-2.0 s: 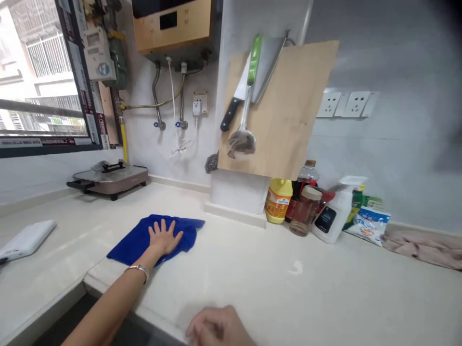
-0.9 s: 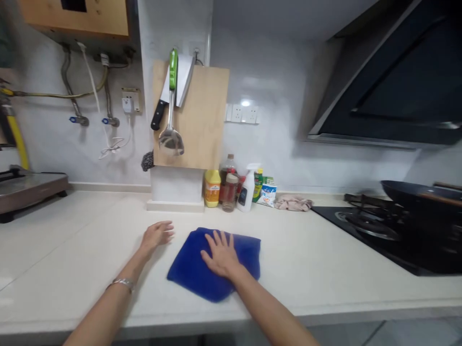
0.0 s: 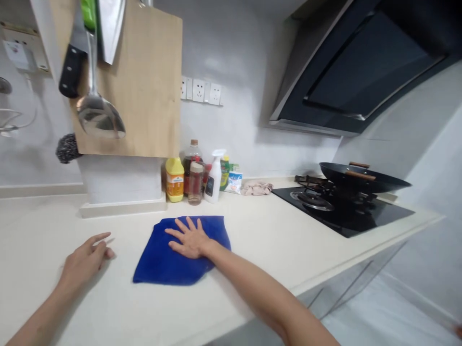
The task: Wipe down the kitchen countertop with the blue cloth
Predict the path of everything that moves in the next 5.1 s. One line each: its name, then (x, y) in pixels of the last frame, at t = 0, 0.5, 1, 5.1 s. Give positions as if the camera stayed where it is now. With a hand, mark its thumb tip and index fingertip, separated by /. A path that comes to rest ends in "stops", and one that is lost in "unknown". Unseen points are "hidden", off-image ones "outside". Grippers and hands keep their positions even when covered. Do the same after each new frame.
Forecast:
blue cloth: (183, 250) (273, 231) (307, 253) (178, 249)
right hand: (168, 245)/(166, 230) (256, 221)/(256, 213) (287, 241)/(283, 230) (154, 239)/(166, 226)

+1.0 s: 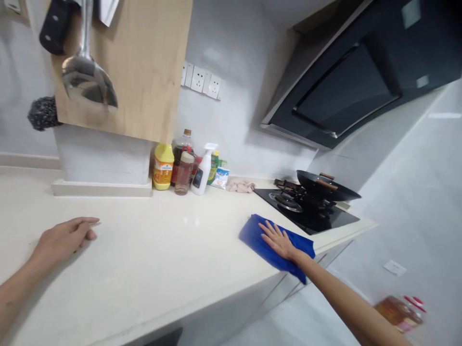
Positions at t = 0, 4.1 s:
blue cloth: (277, 246) (160, 235)
left hand: (89, 225)/(97, 222) outside
right hand: (262, 235)/(259, 225) (136, 224)/(150, 212)

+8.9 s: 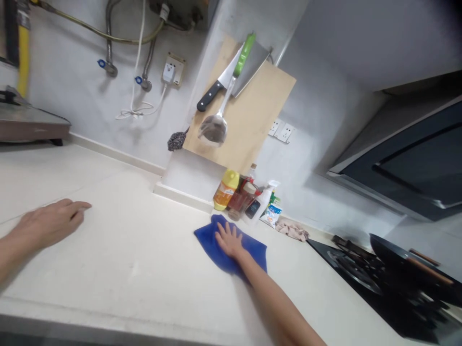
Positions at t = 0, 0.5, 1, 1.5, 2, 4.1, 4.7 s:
blue cloth: hidden (192, 251) (188, 300) (239, 288) (199, 241) (306, 323) (353, 309)

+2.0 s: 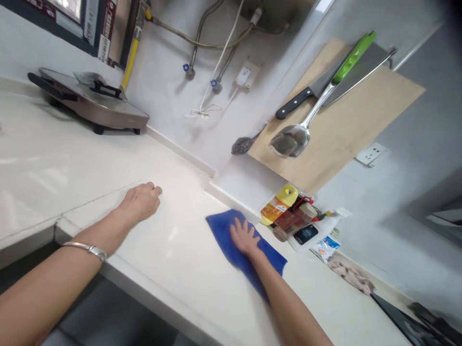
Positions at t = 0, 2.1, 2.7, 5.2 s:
blue cloth: (245, 249) outside outside outside
right hand: (231, 225)/(236, 219) outside/(345, 333) outside outside/(312, 323)

